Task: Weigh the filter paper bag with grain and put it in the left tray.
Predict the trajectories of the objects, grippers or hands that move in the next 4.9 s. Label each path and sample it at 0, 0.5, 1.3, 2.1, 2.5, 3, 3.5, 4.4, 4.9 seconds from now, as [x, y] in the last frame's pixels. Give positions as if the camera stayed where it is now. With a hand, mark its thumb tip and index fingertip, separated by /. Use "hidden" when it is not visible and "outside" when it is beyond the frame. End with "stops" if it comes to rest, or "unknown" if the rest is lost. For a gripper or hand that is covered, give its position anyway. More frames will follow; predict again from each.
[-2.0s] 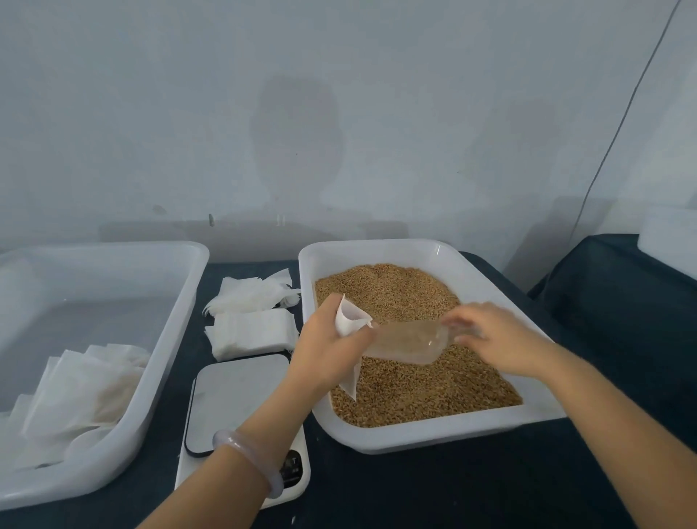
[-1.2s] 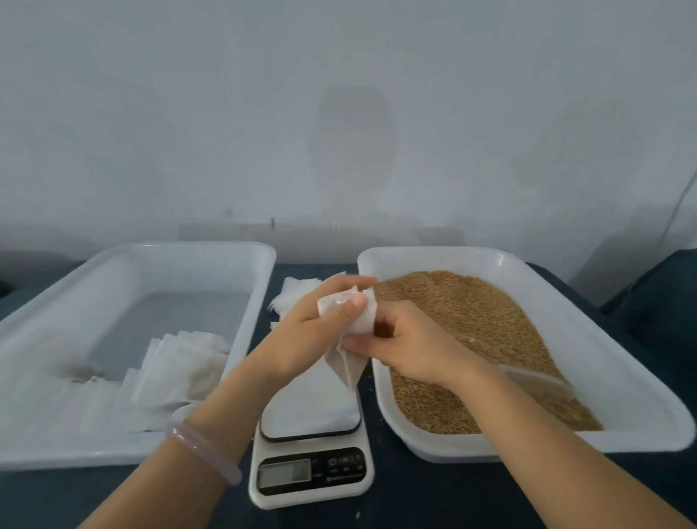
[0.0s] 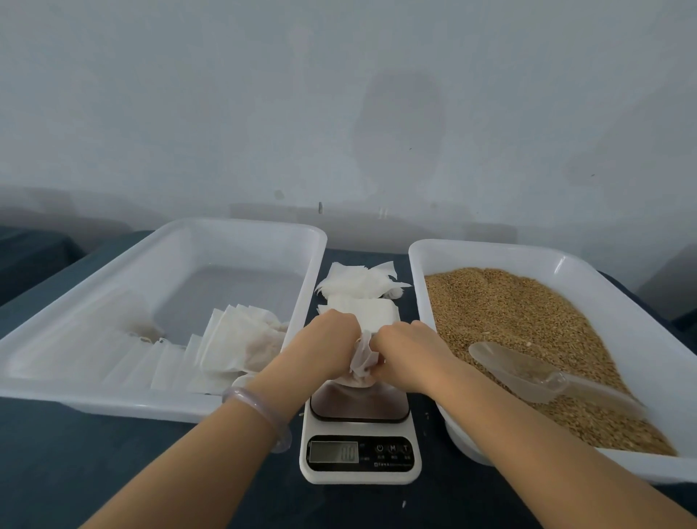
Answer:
clear plastic scoop: [542, 380] [542, 380] [542, 380] [542, 380] [542, 380] [542, 380] [548, 378] [534, 375] [592, 346]
white filter paper bag: [360, 358] [360, 358] [360, 351] [361, 352] [360, 353] [387, 338] [419, 330] [448, 317] [466, 308]
left hand: [346, 341]/[342, 349] [345, 345]/[338, 350] [348, 340]/[343, 337] [351, 333]/[342, 341] [350, 334]/[342, 343] [404, 397]/[418, 299] [425, 379]/[433, 350] [456, 352]/[450, 313] [460, 330]/[455, 304]
right hand: [372, 356]/[385, 363] [376, 357]/[390, 363] [360, 362]/[361, 330] [356, 365]/[357, 320] [369, 318]/[371, 346] [401, 319]/[388, 311] [573, 383]/[561, 366] [569, 373]/[554, 345] [652, 359]/[637, 329]

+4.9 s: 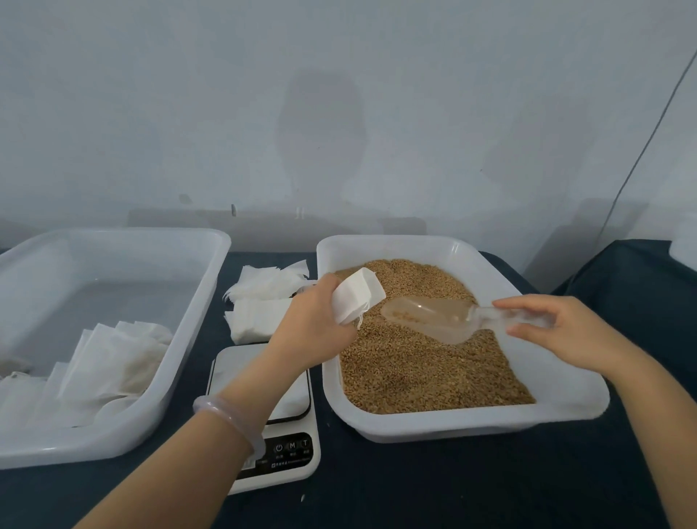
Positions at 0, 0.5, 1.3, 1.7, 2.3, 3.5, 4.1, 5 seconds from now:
clear plastic scoop: [457, 320] [479, 283] [464, 272] [466, 282] [459, 281] [434, 358] stops
white filter paper bag: [355, 298] [386, 313] [387, 320] [386, 319] [385, 319] [237, 320] [232, 351] [255, 363]
left hand: [352, 320]/[345, 295] [384, 333]/[373, 312] [395, 328]/[376, 321] [391, 329]/[378, 329] [391, 330]/[376, 328] [265, 294]/[265, 320] [220, 333]/[225, 329] [236, 346]/[225, 355]
right hand: [506, 325]/[492, 301] [531, 275]/[513, 253] [510, 255]/[491, 234] [516, 272]/[496, 251] [510, 274]/[491, 250] [281, 357]/[278, 300] [247, 365]/[265, 363] [266, 356]/[273, 367]

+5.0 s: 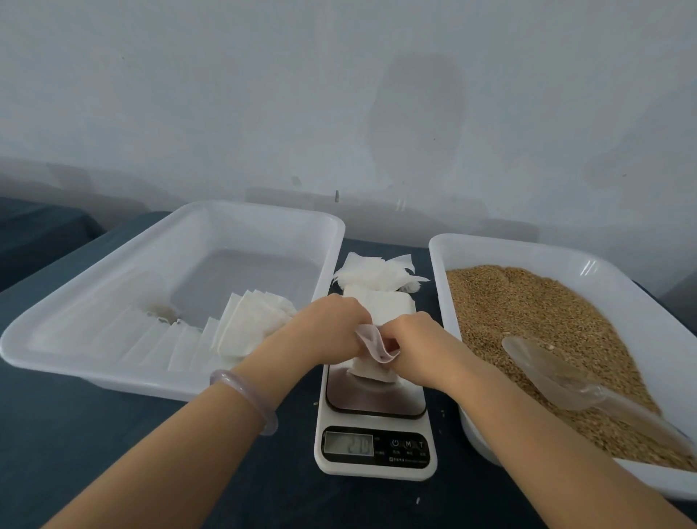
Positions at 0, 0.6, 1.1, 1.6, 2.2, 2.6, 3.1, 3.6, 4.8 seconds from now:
white filter paper bag: [374, 353] [378, 358] [378, 358] [380, 352] [381, 350] [381, 350] [374, 323] [264, 273] [240, 342]
left hand: [356, 333]/[350, 340] [353, 336]/[366, 336] [361, 333]/[366, 322] [365, 326]/[367, 307] [363, 321]/[366, 300] [362, 320]/[366, 300] [378, 330]/[368, 312] [266, 278]/[248, 273] [228, 362]/[233, 334]
right hand: [383, 348]/[389, 361] [387, 345]/[394, 355] [379, 358]/[386, 326] [378, 352]/[386, 313] [379, 350]/[392, 293] [378, 350]/[390, 298] [377, 309]/[384, 313] [303, 285]/[304, 257] [239, 355]/[267, 352]

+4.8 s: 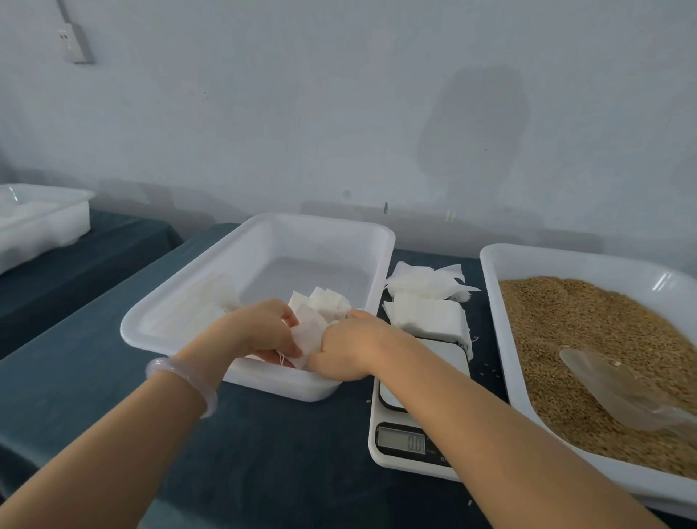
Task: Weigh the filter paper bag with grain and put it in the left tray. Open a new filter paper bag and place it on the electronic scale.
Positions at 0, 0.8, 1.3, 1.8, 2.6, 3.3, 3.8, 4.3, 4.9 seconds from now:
white filter paper bag: hidden [454, 315] [453, 316] [451, 315] [446, 344] [471, 380] [469, 388] [477, 389] [505, 335]
left hand: [293, 356]/[296, 332] [436, 321]/[431, 319] [431, 317]/[427, 318] [431, 297]/[422, 303] [452, 328]/[451, 339] [490, 404]/[448, 370] [485, 394]/[466, 367] [481, 431]/[484, 429] [549, 367]/[523, 349]
right hand: [304, 349]/[326, 349] [463, 316]/[461, 330] [461, 313]/[455, 324] [467, 302]/[455, 293] [458, 323]/[464, 308] [491, 361]/[470, 355] [487, 397]/[459, 365] [504, 374]/[488, 356] [685, 422]/[677, 399]

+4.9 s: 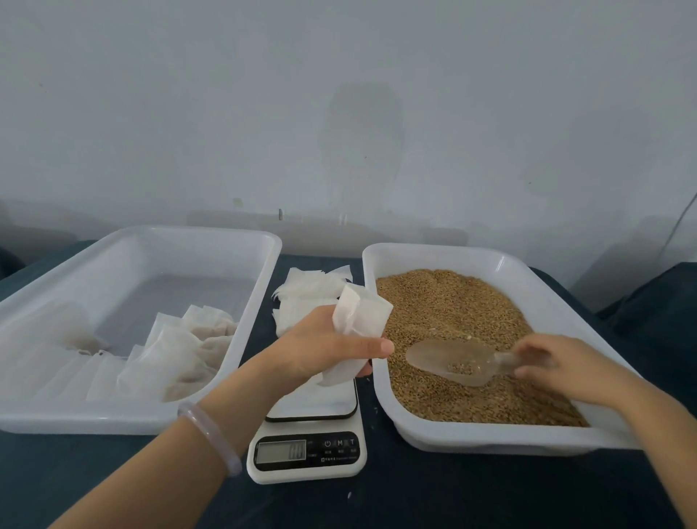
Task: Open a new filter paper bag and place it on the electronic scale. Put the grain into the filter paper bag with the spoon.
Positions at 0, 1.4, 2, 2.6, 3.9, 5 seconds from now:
clear plastic scoop: [479, 362] [543, 309] [534, 278] [543, 267] [538, 309] [506, 312]
white filter paper bag: [355, 329] [443, 319] [445, 328] [440, 326] [433, 326] [421, 345]
left hand: [396, 352]/[382, 339] [461, 345]/[433, 322] [471, 343]/[437, 322] [473, 330]/[439, 316] [462, 332]/[431, 314] [441, 341]/[417, 332]
right hand: [510, 376]/[504, 359] [585, 314]/[569, 291] [561, 252]/[544, 234] [584, 245]/[572, 223] [583, 316]/[573, 292] [548, 304]/[535, 281]

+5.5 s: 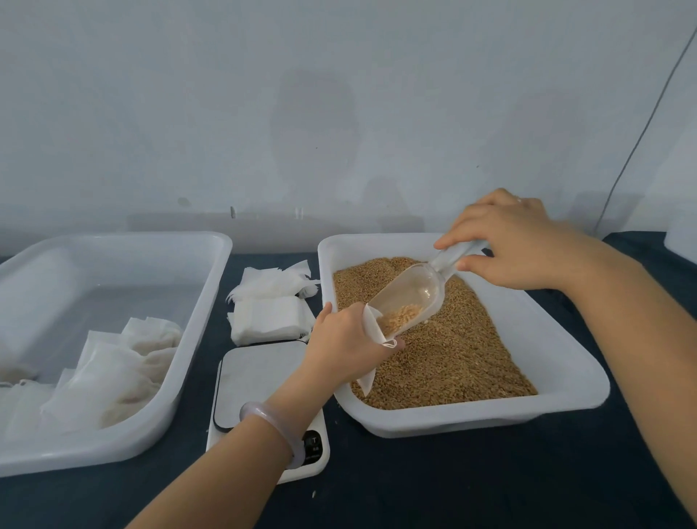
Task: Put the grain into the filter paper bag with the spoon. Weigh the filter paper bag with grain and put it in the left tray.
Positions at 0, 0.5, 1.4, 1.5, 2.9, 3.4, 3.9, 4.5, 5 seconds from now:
clear plastic scoop: [427, 279] [432, 279] [453, 289] [454, 310] [412, 359] stops
white filter paper bag: [372, 340] [373, 341] [372, 336] [372, 334] [382, 300] [256, 353] [270, 360] [275, 367] [274, 370]
left hand: [403, 329]/[376, 311] [407, 330]/[373, 321] [400, 320]/[370, 324] [399, 321]/[371, 322] [366, 313]/[359, 318] [252, 350]/[232, 353] [256, 352]/[240, 361] [248, 355]/[248, 362] [241, 358]/[252, 358]
right hand: [446, 259]/[426, 239] [447, 262]/[432, 240] [480, 286]/[475, 264] [477, 304]/[475, 284] [378, 304]/[373, 301] [275, 346]/[276, 361] [289, 349]/[294, 363] [299, 347]/[292, 362] [304, 352]/[293, 367]

